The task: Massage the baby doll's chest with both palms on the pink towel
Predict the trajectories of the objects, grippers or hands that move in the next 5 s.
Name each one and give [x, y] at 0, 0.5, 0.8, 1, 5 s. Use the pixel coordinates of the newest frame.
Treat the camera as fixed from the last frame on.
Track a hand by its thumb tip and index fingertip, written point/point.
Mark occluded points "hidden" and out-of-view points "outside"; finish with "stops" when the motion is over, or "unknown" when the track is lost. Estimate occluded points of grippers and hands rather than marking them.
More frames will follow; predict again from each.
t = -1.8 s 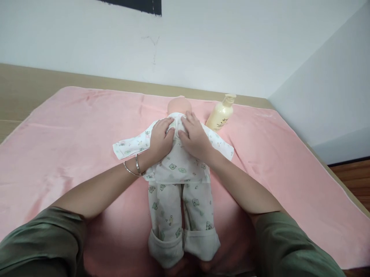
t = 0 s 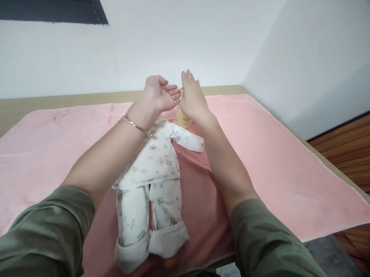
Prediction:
left hand: [170, 77]/[177, 81] [155, 83]/[163, 81] [107, 93]/[130, 86] [50, 93]/[93, 77] unknown
right hand: [181, 93]/[177, 72] [176, 98]/[173, 84] [178, 100]/[174, 85] [179, 99]/[176, 88] unknown

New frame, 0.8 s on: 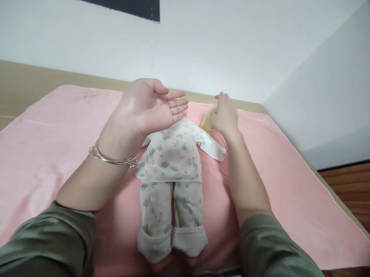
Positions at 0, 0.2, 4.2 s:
left hand: [171, 92]/[184, 89] [134, 84]/[162, 75] unknown

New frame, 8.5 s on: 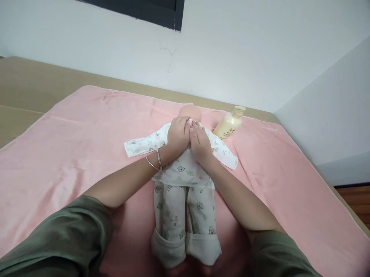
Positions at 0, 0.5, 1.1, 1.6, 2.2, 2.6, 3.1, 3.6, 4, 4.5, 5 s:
left hand: [187, 121]/[191, 119] [182, 128]/[187, 124] [179, 129]/[185, 125] [180, 129]/[186, 125] [180, 128]/[186, 125] [180, 129]/[186, 125] [179, 128]/[185, 124] [184, 129]/[182, 128] [186, 135]/[187, 132] [187, 140]/[186, 140] [188, 135]/[187, 134]
right hand: [190, 128]/[184, 121] [187, 144]/[188, 129] [184, 146]/[183, 132] [189, 140]/[190, 127] [190, 140]/[190, 127] [191, 132]/[190, 120] [184, 142]/[181, 127] [189, 139]/[192, 128] [192, 135]/[197, 125] [195, 130]/[194, 132] [194, 129]/[192, 129]

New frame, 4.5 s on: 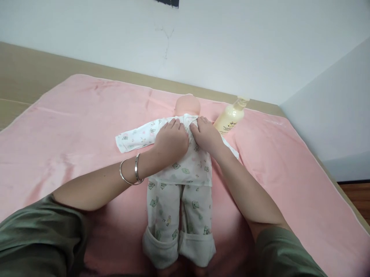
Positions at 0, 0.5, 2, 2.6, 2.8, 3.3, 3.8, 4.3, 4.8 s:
left hand: [184, 134]/[183, 134] [184, 129]/[184, 127] [180, 124]/[181, 127] [182, 129]/[183, 128] [178, 124]/[179, 127] [180, 124]/[180, 128] [182, 129]/[183, 131] [185, 131]/[187, 130] [182, 129]/[184, 130]
right hand: [192, 123]/[192, 125] [192, 122]/[190, 122] [189, 127]/[192, 115] [189, 130]/[192, 121] [187, 131]/[190, 127] [187, 129]/[188, 126] [191, 126]/[192, 128] [191, 124]/[191, 125] [190, 124]/[190, 122]

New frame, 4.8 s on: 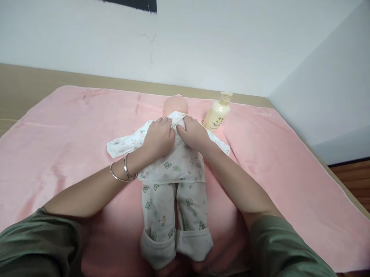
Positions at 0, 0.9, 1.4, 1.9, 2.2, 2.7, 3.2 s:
left hand: [171, 129]/[174, 130] [171, 123]/[171, 119] [170, 123]/[172, 124] [171, 123]/[172, 124] [171, 123]/[171, 121] [172, 118]/[167, 108] [212, 75]/[214, 84]
right hand: [179, 124]/[180, 122] [179, 124]/[179, 120] [179, 126]/[177, 115] [182, 123]/[180, 104] [182, 121]/[181, 102] [219, 98]/[225, 73] [219, 95]/[223, 88]

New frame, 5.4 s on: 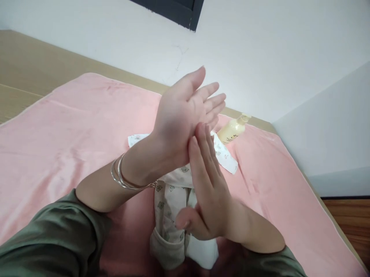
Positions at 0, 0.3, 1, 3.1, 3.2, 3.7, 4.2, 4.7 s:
left hand: [194, 80]/[223, 89] [232, 110]/[260, 110] [214, 109]/[229, 115] unknown
right hand: [172, 214]/[204, 135] [225, 163]/[233, 99] [239, 162]/[235, 98] [197, 134]/[201, 100] [203, 131]/[208, 99] [191, 137]/[187, 124] [189, 143]/[191, 129] [191, 144]/[195, 130]

